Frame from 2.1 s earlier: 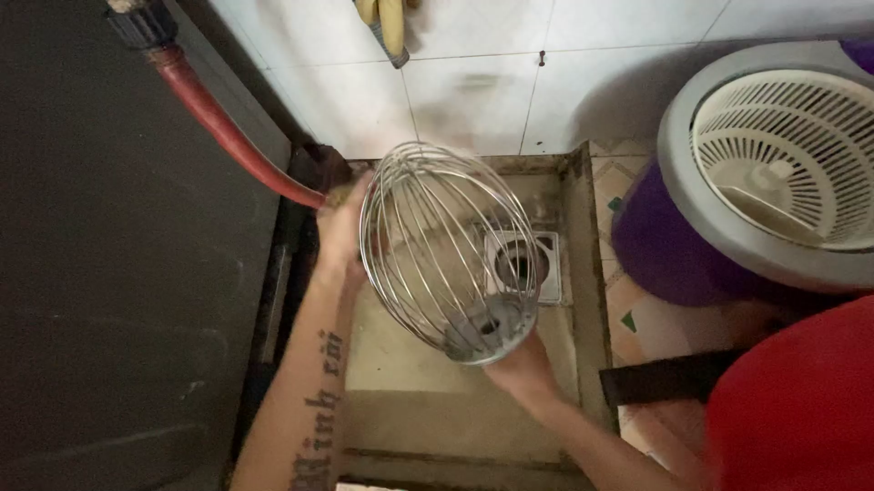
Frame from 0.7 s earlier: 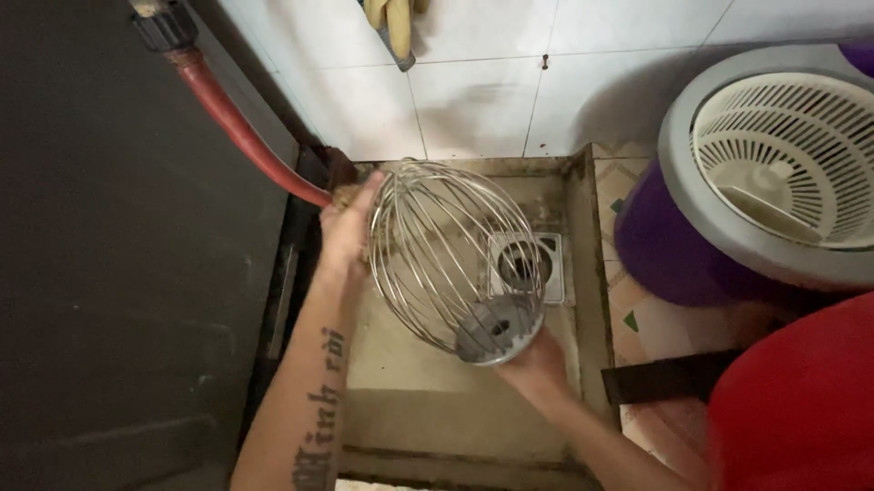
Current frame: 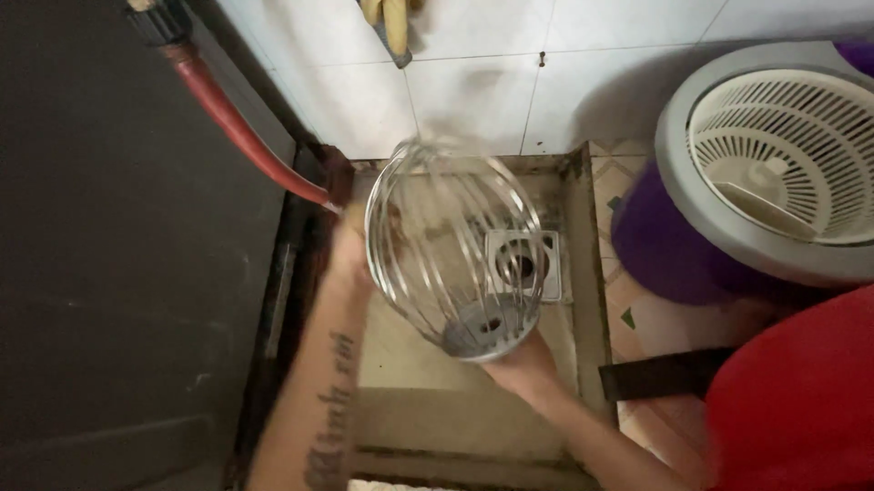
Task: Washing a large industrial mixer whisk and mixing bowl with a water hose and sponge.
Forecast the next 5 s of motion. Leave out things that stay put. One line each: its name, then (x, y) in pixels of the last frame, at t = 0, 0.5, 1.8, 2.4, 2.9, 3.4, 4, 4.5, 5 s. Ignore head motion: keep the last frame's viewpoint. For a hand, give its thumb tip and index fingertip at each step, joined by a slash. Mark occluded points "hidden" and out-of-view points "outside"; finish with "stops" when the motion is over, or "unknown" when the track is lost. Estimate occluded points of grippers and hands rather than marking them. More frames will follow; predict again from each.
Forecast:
large wire mixer whisk: (455, 252) (441, 255) (455, 248) (454, 233) (459, 232) (451, 206) (454, 227) (456, 229) (451, 244)
brown mesh scrubbing sponge: (363, 218) (394, 268) (349, 191) (342, 210) (356, 208) (409, 270) (420, 275) (360, 198) (339, 185)
left hand: (374, 199)/(389, 210) (369, 266)/(382, 253) (374, 170)/(388, 182) (339, 182)/(346, 181) (368, 183)/(380, 186) (383, 237)/(408, 241) (404, 260)/(421, 257) (359, 184)/(376, 182) (342, 166)/(338, 173)
right hand: (460, 353)/(478, 324) (477, 342)/(496, 315) (470, 350)/(497, 316) (487, 340)/(502, 326) (487, 341)/(499, 322) (482, 319)/(494, 308) (490, 329)/(499, 311) (480, 331)/(493, 302) (493, 346)/(501, 323)

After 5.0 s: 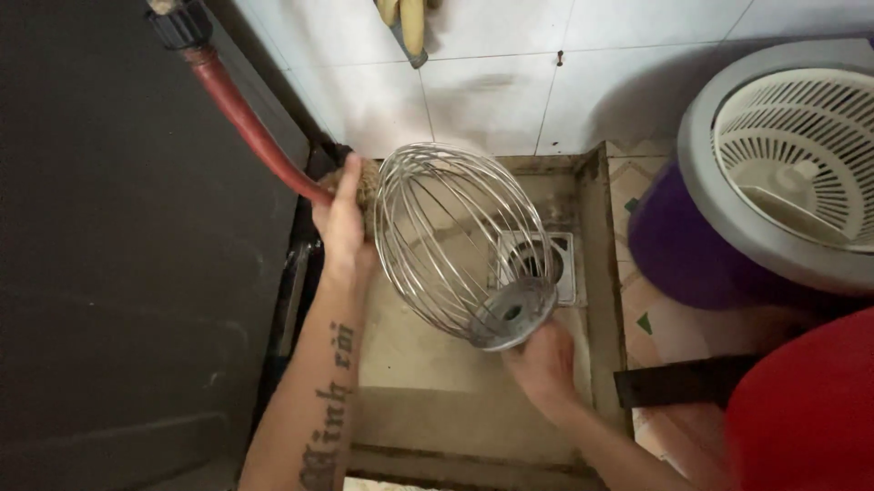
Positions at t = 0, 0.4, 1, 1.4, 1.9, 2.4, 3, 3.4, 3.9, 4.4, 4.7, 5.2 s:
large wire mixer whisk: (466, 244) (462, 229) (457, 199) (464, 233) (469, 222) (456, 212) (461, 224) (470, 253) (466, 226) (473, 252) (477, 223) (466, 264)
brown mesh scrubbing sponge: (355, 183) (437, 283) (420, 260) (359, 201) (408, 244) (424, 276) (439, 281) (363, 206) (436, 270) (365, 199) (440, 274) (358, 187)
left hand: (358, 164)/(354, 170) (410, 262)/(425, 261) (396, 246)/(418, 246) (366, 170)/(369, 173) (395, 218)/(413, 223) (405, 255)/(428, 257) (419, 263)/(433, 262) (386, 187)/(381, 194) (424, 257)/(441, 258) (374, 179)/(373, 183) (418, 254)/(432, 251) (377, 175)/(374, 176)
right hand: (506, 349)/(515, 325) (497, 331)/(503, 319) (481, 307)/(486, 295) (494, 331)/(501, 316) (481, 331)/(484, 311) (493, 320)/(502, 301) (497, 328)/(504, 307) (495, 350)/(505, 328) (493, 336)/(497, 315) (504, 354)/(510, 329) (487, 328)/(499, 308) (498, 353)/(506, 332)

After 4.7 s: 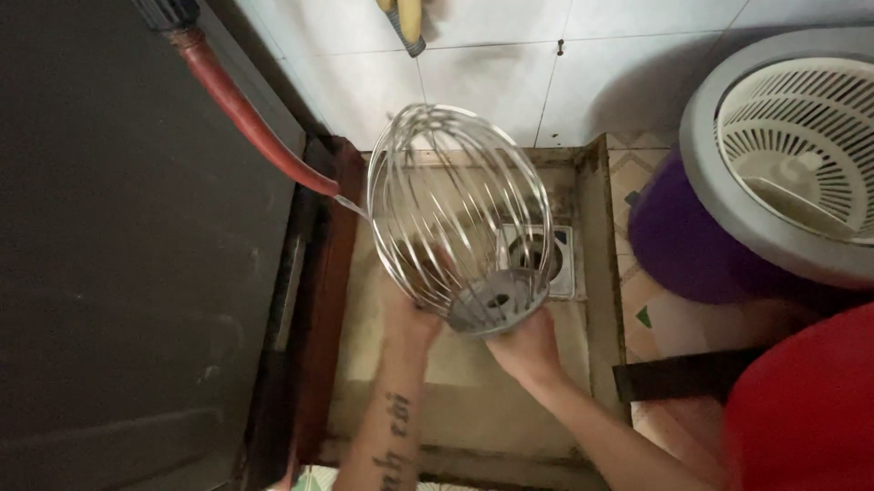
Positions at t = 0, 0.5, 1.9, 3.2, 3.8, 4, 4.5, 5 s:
large wire mixer whisk: (462, 218) (451, 260) (447, 270) (464, 245) (455, 243) (457, 230) (454, 221) (467, 228)
brown mesh scrubbing sponge: (425, 270) (340, 181) (385, 376) stops
left hand: (402, 250)/(416, 247) (359, 170)/(357, 170) (349, 202)/(364, 204) (378, 194)/(384, 192) (387, 199)/(353, 202) (396, 215)/(384, 199) (398, 189)/(364, 196) (386, 194)/(388, 173)
right hand: (472, 323)/(485, 303) (484, 348)/(491, 328) (489, 351)/(509, 334) (546, 299)/(567, 275) (550, 278)/(560, 259) (559, 265)/(564, 241) (559, 262)/(564, 237) (547, 285)/(568, 256)

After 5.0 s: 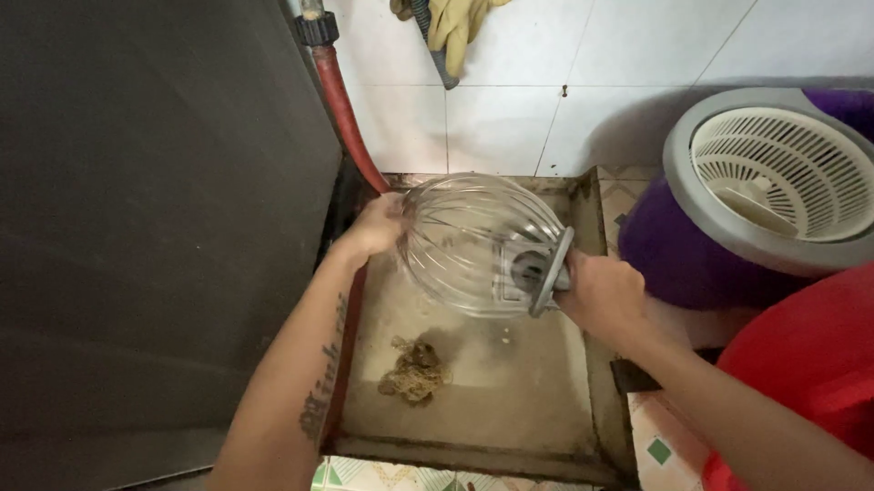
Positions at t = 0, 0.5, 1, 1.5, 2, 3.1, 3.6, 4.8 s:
large wire mixer whisk: (485, 247) (469, 260) (481, 256) (475, 261) (483, 250) (484, 249) (479, 253) (481, 258)
left hand: (412, 216)/(413, 199) (388, 181)/(404, 192) (403, 210)/(405, 201) (402, 225)/(388, 227) (400, 233)/(391, 229) (403, 222)/(415, 215) (404, 249)/(392, 214) (401, 210)/(407, 197)
right hand: (557, 296)/(575, 271) (525, 335)/(531, 328) (549, 309)/(573, 302) (550, 305)/(572, 293) (568, 292)/(574, 272) (542, 308)/(567, 293) (546, 305)/(564, 287) (529, 329)/(551, 318)

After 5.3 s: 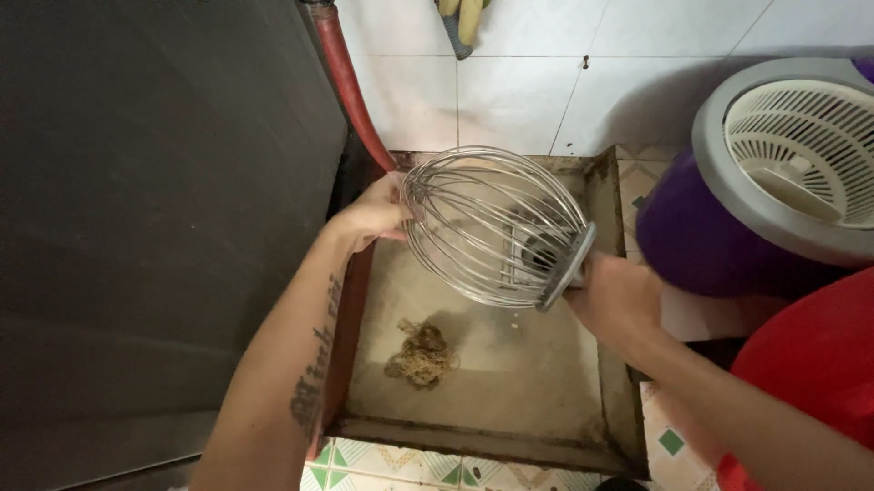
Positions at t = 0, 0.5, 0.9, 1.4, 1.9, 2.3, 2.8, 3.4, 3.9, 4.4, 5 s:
large wire mixer whisk: (497, 229) (497, 230) (480, 242) (485, 227) (485, 223) (478, 220) (487, 223) (487, 220) (484, 223) (486, 235) (477, 235)
left hand: (420, 212)/(419, 187) (414, 199)/(407, 180) (391, 197)/(394, 192) (420, 207)/(417, 181) (403, 175)/(406, 171) (423, 194)/(422, 189) (424, 189)/(427, 185) (412, 182)/(402, 186) (395, 175)/(402, 158) (410, 193)/(397, 179) (400, 192)/(391, 182)
right hand: (563, 290)/(588, 279) (562, 296)/(583, 282) (537, 316)/(564, 313) (528, 313)/(547, 312) (528, 316)/(526, 307) (517, 324)/(529, 327) (524, 311)/(540, 312) (541, 302)/(563, 286) (545, 291)/(574, 277) (551, 284)/(576, 271) (543, 298)/(559, 277)

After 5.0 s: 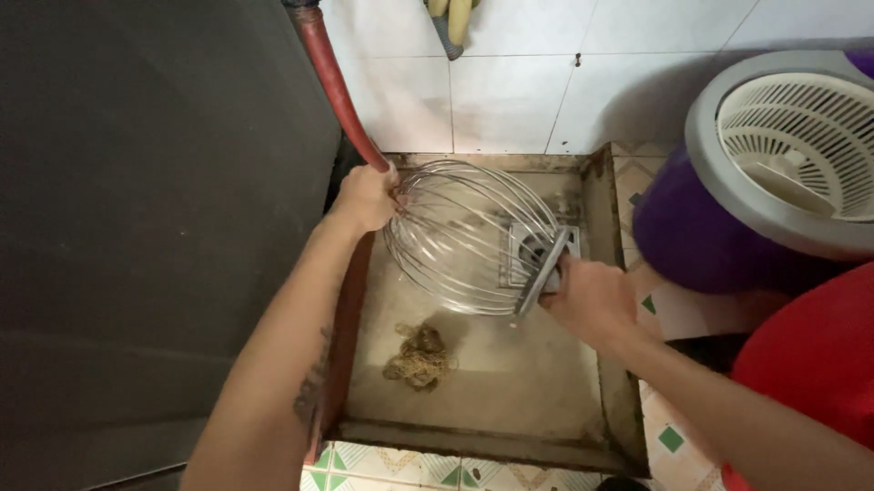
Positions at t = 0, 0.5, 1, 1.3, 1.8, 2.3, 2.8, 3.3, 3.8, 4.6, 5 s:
large wire mixer whisk: (478, 239) (473, 258) (488, 250) (487, 252) (485, 247) (490, 246) (486, 248) (490, 240) (487, 248) (479, 248) (484, 236)
left hand: (402, 197)/(392, 187) (395, 169)/(412, 179) (392, 183)/(420, 182) (407, 208)/(414, 202) (413, 187)/(408, 172) (411, 204)/(411, 197) (412, 207)/(403, 189) (422, 186)/(424, 193) (407, 203)/(416, 206) (395, 210)/(396, 212) (380, 198)/(390, 187)
right hand: (545, 301)/(561, 280) (533, 337)/(544, 330) (546, 317)/(560, 295) (545, 317)/(565, 302) (538, 319)/(543, 307) (538, 319)/(549, 307) (539, 317)/(553, 305) (538, 316)/(545, 298) (534, 323)/(543, 312) (537, 312)/(552, 302) (545, 295)/(567, 289)

